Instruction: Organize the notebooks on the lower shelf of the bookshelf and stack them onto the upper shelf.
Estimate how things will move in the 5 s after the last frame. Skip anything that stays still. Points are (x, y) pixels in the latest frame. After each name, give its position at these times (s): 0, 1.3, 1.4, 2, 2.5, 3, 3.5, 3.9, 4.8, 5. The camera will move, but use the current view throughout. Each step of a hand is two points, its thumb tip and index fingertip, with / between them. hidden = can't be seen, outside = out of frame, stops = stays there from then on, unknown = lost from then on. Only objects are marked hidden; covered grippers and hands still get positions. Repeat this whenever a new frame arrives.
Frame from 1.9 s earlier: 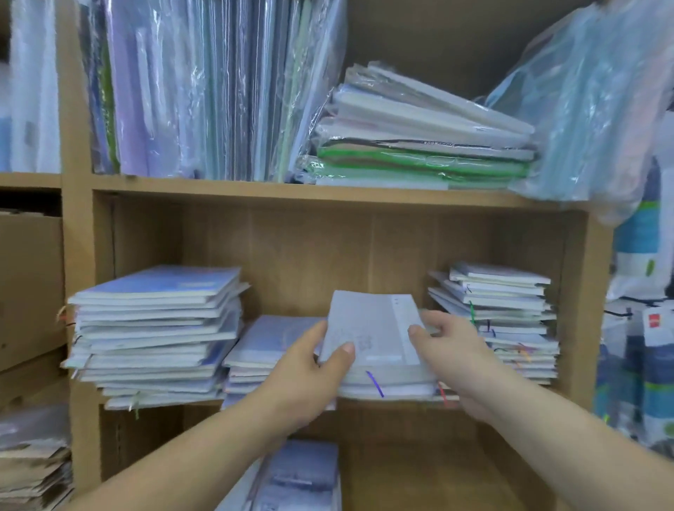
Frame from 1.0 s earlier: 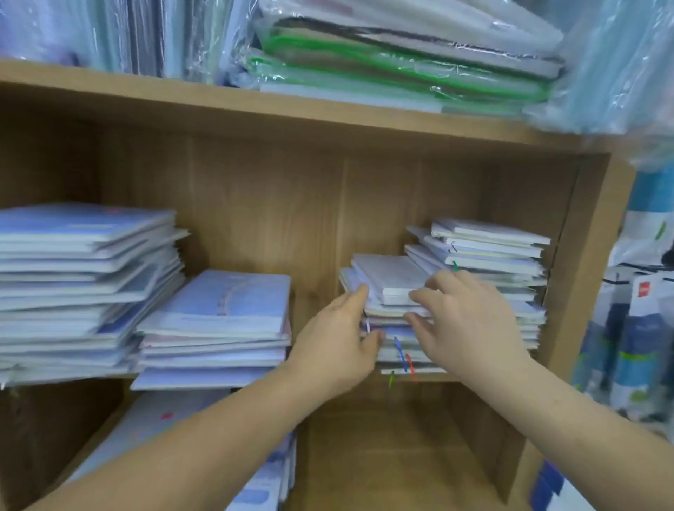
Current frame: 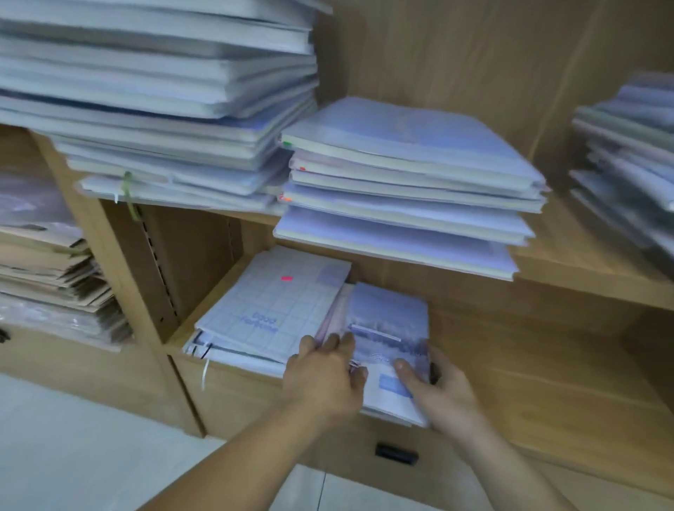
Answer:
bundle of blue winter-scene notebooks: (388, 348) (455, 377) (458, 377) (428, 353) (468, 370) (432, 370) (449, 372) (453, 371) (436, 368) (432, 368)
left hand: (361, 363)/(350, 328) (437, 402)/(412, 355) (437, 394)/(404, 354) (403, 386)/(376, 355) (444, 385)/(407, 355) (423, 386)/(399, 382) (388, 383)/(382, 351) (393, 386)/(387, 358) (433, 397)/(394, 367) (428, 397)/(404, 340)
right hand: (395, 361)/(417, 342) (467, 390)/(488, 361) (468, 392)/(492, 364) (435, 364)/(461, 327) (477, 396)/(499, 359) (453, 385)/(473, 354) (490, 395)/(495, 369) (464, 394)/(489, 371) (449, 396)/(479, 354) (454, 392)/(472, 357)

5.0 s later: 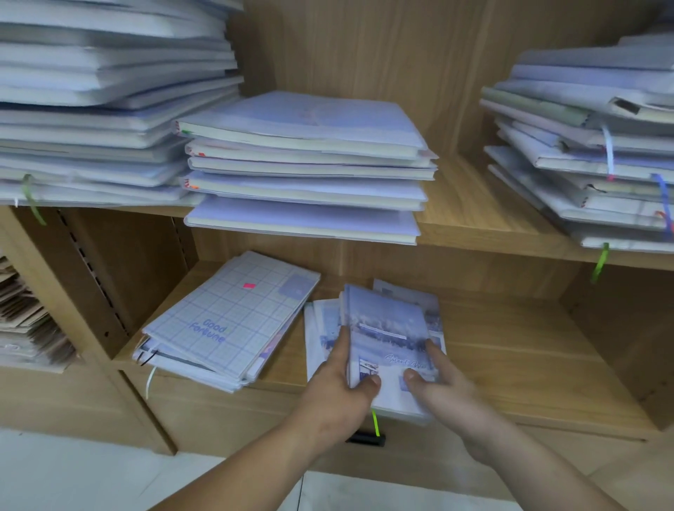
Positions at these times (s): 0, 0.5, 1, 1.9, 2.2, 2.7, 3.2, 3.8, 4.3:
bundle of blue winter-scene notebooks: (386, 348) (406, 379) (402, 329) (620, 49) (587, 65) (617, 43) stops
bundle of blue "Silent World" notebooks: (326, 327) (326, 327) (326, 327) (326, 327) (326, 327) (326, 327) (374, 338) stops
left hand: (378, 373)/(353, 323) (369, 455)/(348, 361) unknown
right hand: (404, 366)/(421, 333) (433, 442)/(435, 354) unknown

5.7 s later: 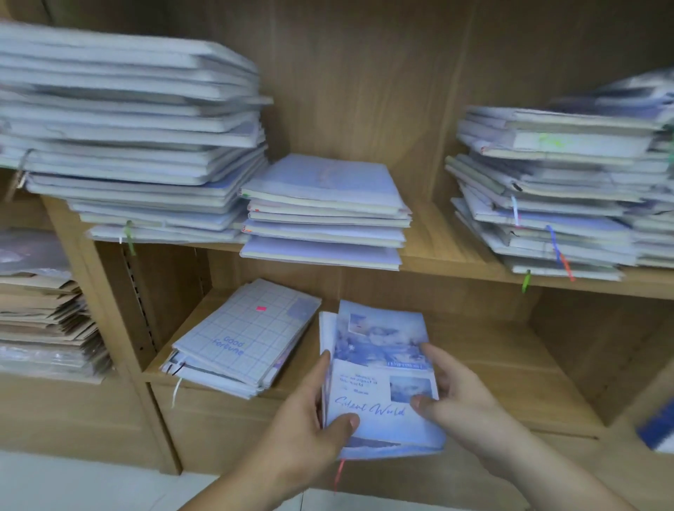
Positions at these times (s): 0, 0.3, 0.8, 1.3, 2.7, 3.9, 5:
bundle of blue "Silent World" notebooks: (381, 379) (378, 385) (474, 159) (529, 126) hidden hidden (523, 142)
stack of notebooks with "Good Fortune" grid cover: hidden hidden hidden hidden (246, 335) (280, 371) (263, 395)
left hand: (351, 415)/(337, 349) (324, 442)/(312, 361) (473, 123)/(487, 67) (629, 85)/(542, 100) (211, 343)/(191, 339) (252, 382)/(232, 382) (239, 415)/(210, 352)
right hand: (417, 406)/(417, 350) (408, 433)/(423, 367) (645, 99)/(649, 45) (636, 97)/(631, 88) (261, 361)/(278, 345) (335, 380)/(343, 388) (304, 392)/(307, 346)

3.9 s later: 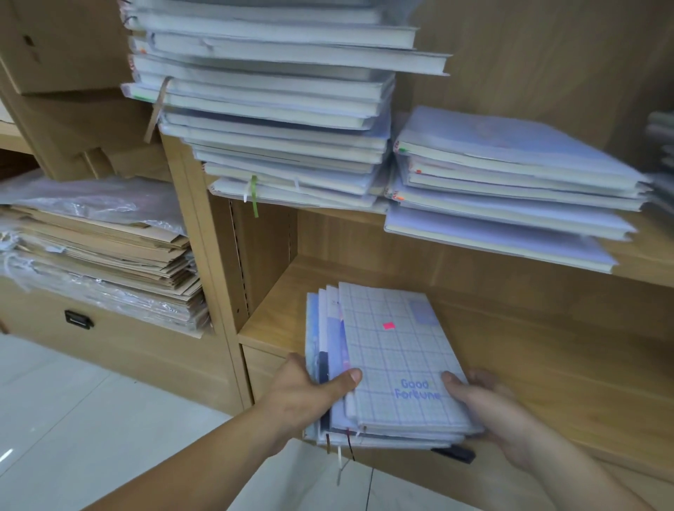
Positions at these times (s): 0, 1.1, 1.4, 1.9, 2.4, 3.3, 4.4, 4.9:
stack of notebooks with "Good Fortune" grid cover: (388, 363) (382, 392) outside hidden outside (567, 72) (579, 111) (579, 111)
left hand: (358, 372)/(334, 365) (356, 414)/(318, 332) outside/(247, 414) unknown
right hand: (443, 381)/(451, 392) (424, 398)/(427, 343) outside/(454, 449) unknown

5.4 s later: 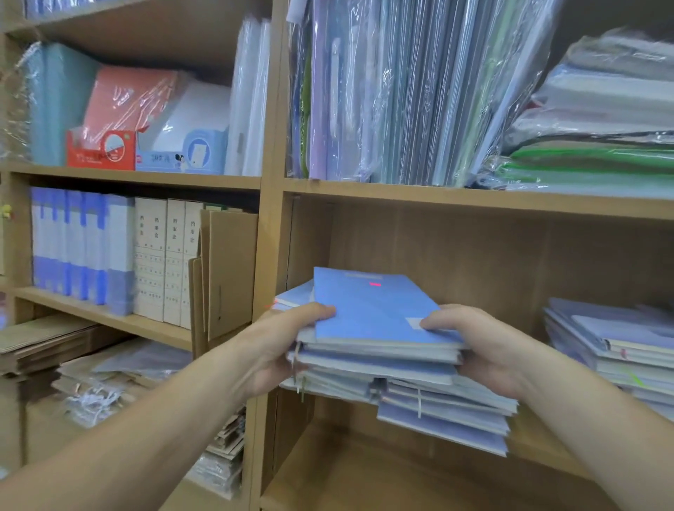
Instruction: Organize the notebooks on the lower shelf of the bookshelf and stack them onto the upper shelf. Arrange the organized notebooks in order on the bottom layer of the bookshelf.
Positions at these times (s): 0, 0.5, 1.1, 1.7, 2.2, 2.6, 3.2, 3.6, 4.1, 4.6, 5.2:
stack of notebooks with plain blue cover: (379, 319) (378, 460) outside (382, 502) (389, 487) (379, 507) outside outside outside outside outside
left hand: (337, 313)/(337, 313) (308, 486)/(307, 454) outside/(320, 457) (335, 503)/(332, 445) (344, 478)/(340, 427) (337, 495)/(326, 431) (340, 494)/(327, 471) outside outside outside outside
right hand: (422, 329)/(417, 326) (421, 487)/(426, 385) outside/(453, 477) outside/(434, 469) outside/(443, 456) outside/(445, 469) outside/(418, 490) outside outside outside outside

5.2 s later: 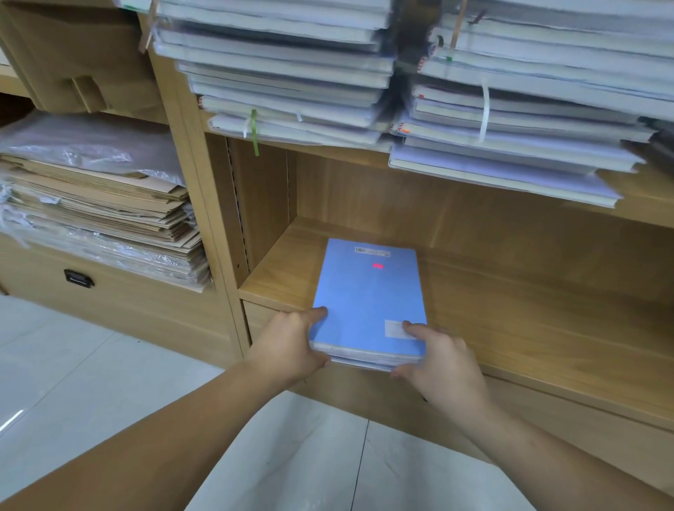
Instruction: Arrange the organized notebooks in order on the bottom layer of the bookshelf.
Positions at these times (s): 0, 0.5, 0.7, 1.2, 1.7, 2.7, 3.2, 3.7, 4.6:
stack of notebooks with plain blue cover: (371, 301) (368, 300) (369, 300) (327, 272) (304, 259) (308, 256) (311, 259) stops
left hand: (330, 353)/(326, 299) (323, 356)/(325, 301) (319, 348)/(326, 301) (283, 312)/(279, 271) (237, 295)/(241, 282) (261, 304)/(260, 283) (264, 307)/(258, 265) (273, 304)/(260, 272) (246, 308)/(233, 288)
right hand: (390, 369)/(404, 317) (388, 375)/(405, 316) (391, 371)/(402, 309) (341, 330)/(354, 286) (316, 313)/(334, 275) (326, 301)/(344, 292) (326, 307)/(344, 301) (320, 313)/(344, 271) (325, 316)/(347, 289)

